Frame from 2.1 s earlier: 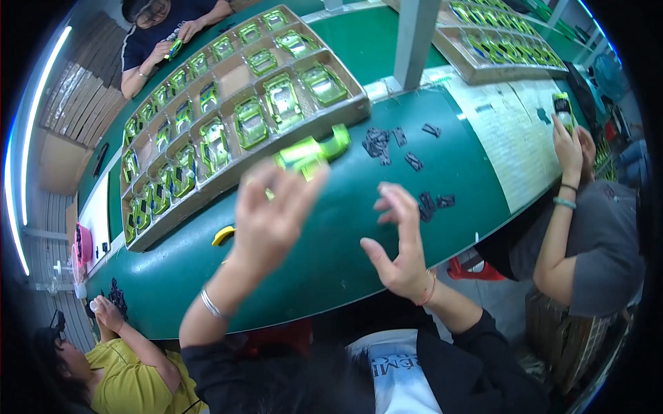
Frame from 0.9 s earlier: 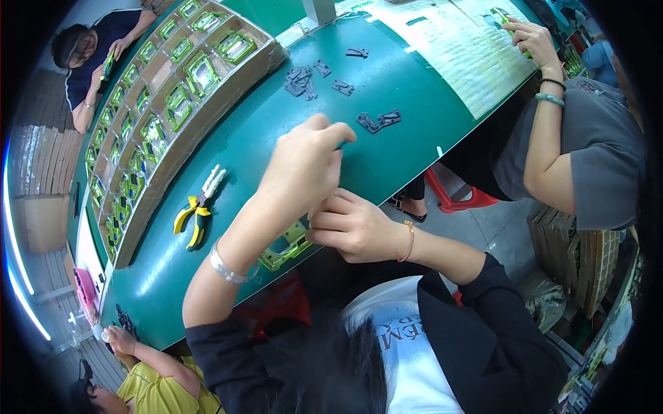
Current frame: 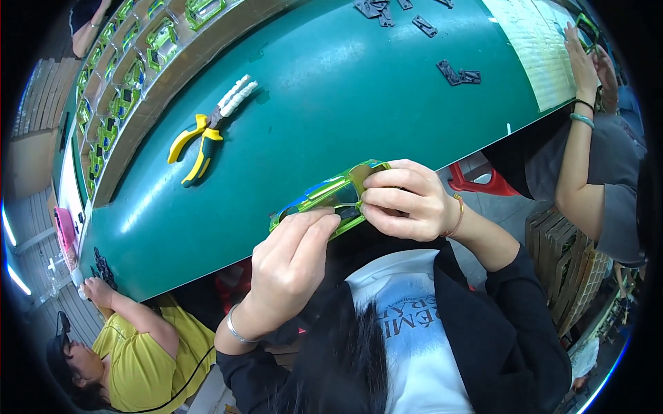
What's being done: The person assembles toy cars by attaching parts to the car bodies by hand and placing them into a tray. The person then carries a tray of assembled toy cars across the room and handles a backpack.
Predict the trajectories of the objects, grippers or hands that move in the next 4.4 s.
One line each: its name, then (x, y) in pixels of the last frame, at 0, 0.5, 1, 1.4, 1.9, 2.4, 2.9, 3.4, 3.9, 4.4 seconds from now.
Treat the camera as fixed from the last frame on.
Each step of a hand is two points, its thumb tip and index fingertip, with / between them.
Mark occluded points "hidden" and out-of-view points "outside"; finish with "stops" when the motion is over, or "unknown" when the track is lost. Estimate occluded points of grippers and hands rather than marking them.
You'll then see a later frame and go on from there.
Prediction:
green toy car body: (329, 200) (332, 204) (334, 196) (335, 190) (330, 177) (319, 179) (321, 175) (322, 181) (328, 191) (318, 191)
left hand: (324, 225)/(333, 219) (321, 239)/(335, 224) (332, 239)/(335, 217) (340, 225)/(337, 208) (324, 210)/(329, 194) (321, 215)/(323, 202) (316, 211)/(320, 203) (323, 217)/(315, 204) (321, 230)/(322, 214) (341, 230)/(333, 224)
right hand: (373, 213)/(369, 212) (374, 216)/(372, 215) (372, 225)/(360, 215) (373, 221)/(356, 206) (367, 205)/(355, 194) (360, 207)/(350, 199) (352, 206)/(335, 196) (359, 207)/(347, 196) (365, 218)/(362, 216) (362, 220)/(353, 211)

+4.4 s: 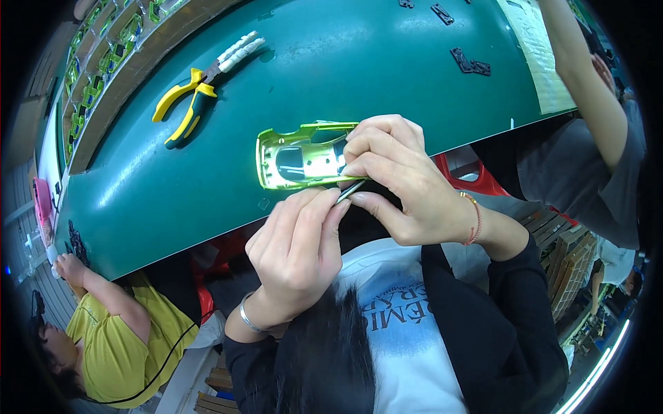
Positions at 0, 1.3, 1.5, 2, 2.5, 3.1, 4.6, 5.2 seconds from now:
green toy car body: (316, 156) (321, 146) (320, 145) (325, 142) (326, 157) (334, 119) (338, 137) (337, 134)
left hand: (339, 203)/(333, 193) (325, 186)/(324, 168) (319, 181)/(322, 173) (294, 212)/(210, 140) (283, 202)/(253, 161) (306, 84)/(302, 45) (301, 127)/(299, 116) (314, 126)/(309, 126)
right hand: (362, 195)/(356, 181) (357, 178)/(346, 166) (354, 180)/(337, 164) (402, 122)/(365, 149) (391, 135)/(359, 163) (373, 149)/(366, 137) (372, 113)/(355, 100) (362, 101)/(348, 99)

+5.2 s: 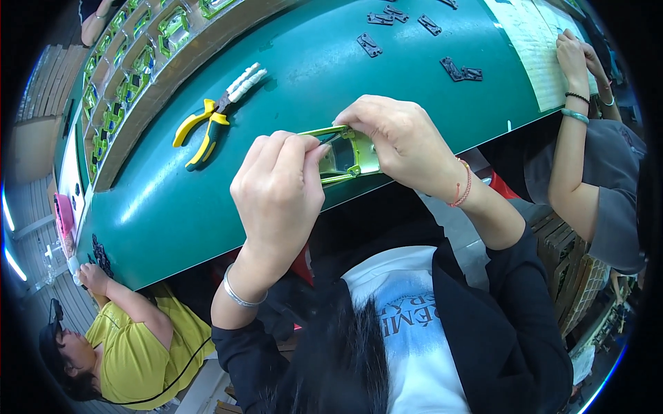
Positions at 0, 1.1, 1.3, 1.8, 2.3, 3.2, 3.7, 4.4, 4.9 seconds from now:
green toy car body: (337, 155) (337, 153) (338, 165) (334, 184) (323, 189) (320, 207) (331, 233) (407, 186) (338, 200)
left hand: (317, 150)/(311, 150) (308, 135)/(300, 133) (316, 146)/(313, 141) (310, 162)/(305, 160) (300, 174)/(295, 171) (305, 202)/(296, 181) (316, 234)/(306, 231) (304, 224)/(298, 221) (321, 193)/(314, 165)
right hand: (358, 124)/(345, 123) (353, 128)/(345, 126) (351, 140)/(341, 136) (348, 151)/(342, 150) (336, 163)/(329, 159) (346, 177)/(328, 164) (344, 192)/(325, 186) (348, 211)/(333, 217) (354, 162)/(335, 155)

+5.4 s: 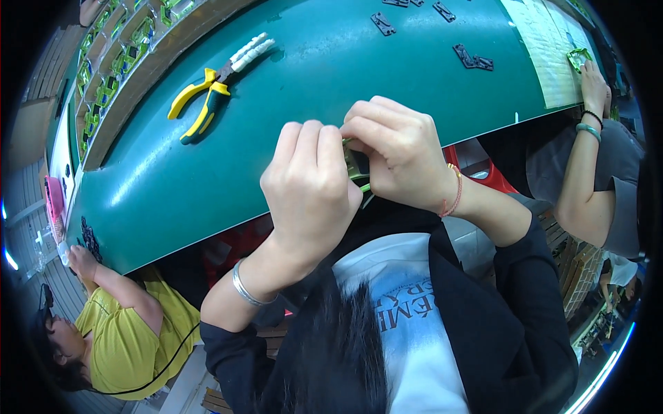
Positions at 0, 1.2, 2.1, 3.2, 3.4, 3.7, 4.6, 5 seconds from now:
green toy car body: (354, 166) (421, 129) (409, 160) (413, 154) (428, 143) (439, 138) (385, 163) (363, 228)
yellow-handled pliers: (219, 80) (219, 80) (219, 80) (219, 80) (218, 81) (216, 96) (303, 202) (316, 220)
left hand: (330, 155)/(334, 149) (328, 233)/(324, 197) (337, 210)/(326, 188) (249, 166)/(241, 130) (199, 122)/(191, 75) (207, 153)/(211, 115) (263, 257)/(278, 177) (300, 257)/(298, 207)
right hand: (352, 146)/(353, 142) (412, 123)/(347, 155) (393, 183)/(354, 197) (446, 152)/(333, 176) (476, 138)/(338, 148) (453, 109)/(345, 119) (455, 155)/(357, 92) (432, 235)/(338, 145)

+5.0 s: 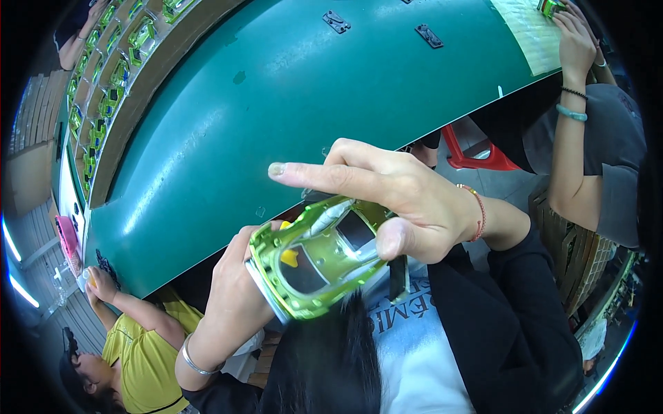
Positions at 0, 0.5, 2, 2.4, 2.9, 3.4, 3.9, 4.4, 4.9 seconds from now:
green toy car body: (323, 254) (315, 229) (273, 172) (193, 45) outside outside stops
green toy car body: hidden hidden (122, 11) (122, 11) (122, 11) (139, 3) hidden (306, 105) (329, 161)
yellow-handled pliers: (298, 238) (303, 230) (182, 178) stops
left hand: (290, 274)/(279, 228) (284, 269)/(296, 235) (265, 231)/(250, 208) (170, 100)/(156, 92) outside (144, 5)/(133, 23) (147, 7)/outside (303, 159)/(312, 126) (341, 211)/(305, 147)
right hand: (379, 263)/(293, 172) (354, 254)/(299, 153) (302, 214)/(276, 136) (274, 108)/(253, 13) (311, 163)/(290, 123) (306, 161)/(292, 126) (310, 128)/(308, 52) (344, 132)/(335, 104) (371, 173)/(361, 169)

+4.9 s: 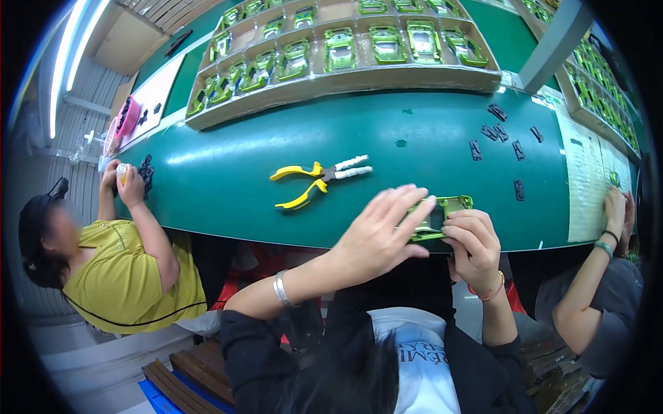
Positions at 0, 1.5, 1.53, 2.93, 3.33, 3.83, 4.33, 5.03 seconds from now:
green toy car body: (437, 217) (429, 213) (429, 212) (428, 216) (445, 209) (422, 221) (416, 219) (431, 242)
small black plastic part: (476, 150) (480, 134) stops
small black plastic part: (519, 189) (519, 189) (519, 189) (508, 173) (461, 207) hidden hidden hidden
left hand: (421, 252)/(434, 201) (468, 138)/(472, 133) (469, 137)/(472, 132) (506, 176)/(498, 163) (448, 209)/(455, 202) (403, 232)/(415, 226) (401, 237)/(413, 225) (414, 274)/(413, 267)
right hand: (448, 239)/(449, 232) (445, 237)/(442, 229) (445, 237)/(442, 228) (444, 235)/(442, 226) (449, 239)/(451, 230) (437, 241)/(438, 238) (437, 242)/(434, 238) (451, 263)/(448, 264)

